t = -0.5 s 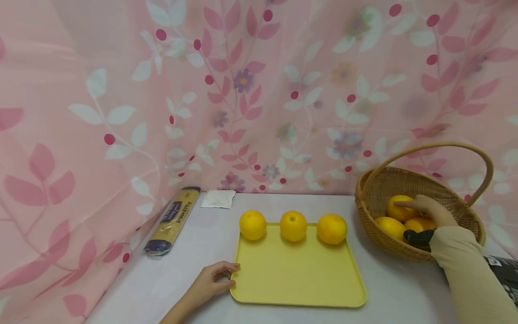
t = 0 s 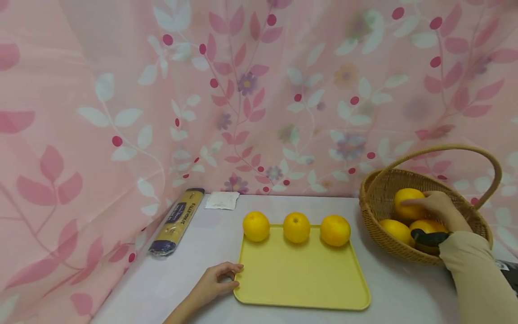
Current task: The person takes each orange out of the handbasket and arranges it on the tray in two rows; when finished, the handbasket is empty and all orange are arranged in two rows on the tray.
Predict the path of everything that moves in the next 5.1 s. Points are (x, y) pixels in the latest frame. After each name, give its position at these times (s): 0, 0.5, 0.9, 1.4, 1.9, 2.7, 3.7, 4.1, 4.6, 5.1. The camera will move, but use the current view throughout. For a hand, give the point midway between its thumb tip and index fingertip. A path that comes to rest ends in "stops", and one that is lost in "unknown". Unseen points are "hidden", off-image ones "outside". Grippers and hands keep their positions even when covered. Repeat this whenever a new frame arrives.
orange: hidden hidden (419, 185) (416, 189) (386, 193) (307, 216) (262, 257) (259, 266) (255, 268) (255, 269)

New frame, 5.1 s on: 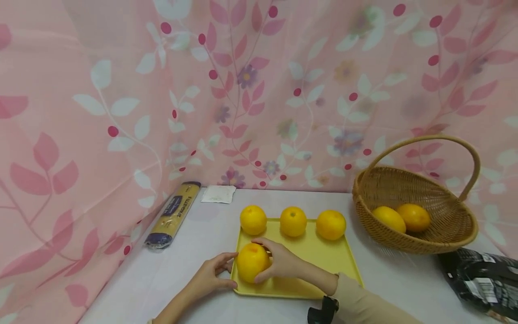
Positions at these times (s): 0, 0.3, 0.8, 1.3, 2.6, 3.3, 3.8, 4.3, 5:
orange: (388, 221) (388, 221) (388, 221) (388, 221) (388, 221) (388, 221) (389, 221) (387, 207) (390, 194)
right hand: (251, 260) (256, 259) (280, 242) (341, 194) (390, 175) (378, 197) (382, 218) (381, 201) (389, 187)

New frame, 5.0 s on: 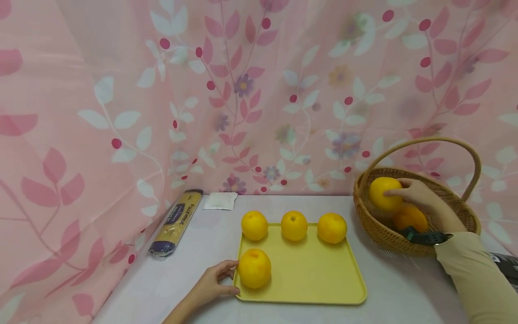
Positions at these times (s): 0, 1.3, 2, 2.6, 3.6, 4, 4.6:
orange: (386, 194) (373, 198) (338, 221) (318, 237) (301, 270) stops
right hand: (388, 187) (377, 194) (344, 219) (322, 235) (300, 267) (299, 269) (295, 266)

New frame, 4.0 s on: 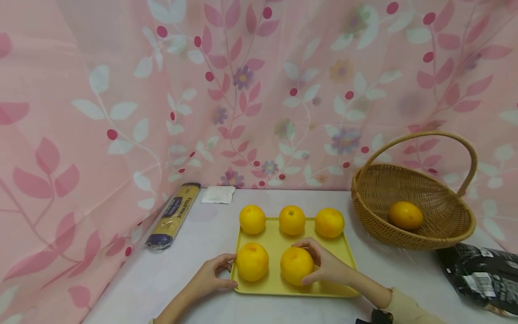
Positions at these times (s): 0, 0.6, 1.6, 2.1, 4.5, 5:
orange: (405, 215) (405, 215) (405, 215) (405, 215) (403, 214) (403, 205)
right hand: (297, 263) (293, 261) (347, 200) (393, 156) (401, 213) unknown

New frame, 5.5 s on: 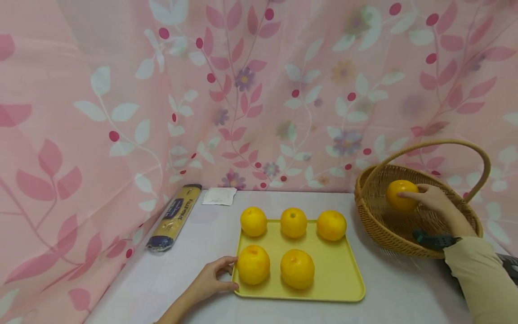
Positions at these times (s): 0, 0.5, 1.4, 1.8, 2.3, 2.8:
orange: (407, 197) (407, 186) (400, 189) (388, 208) (368, 234) (353, 257)

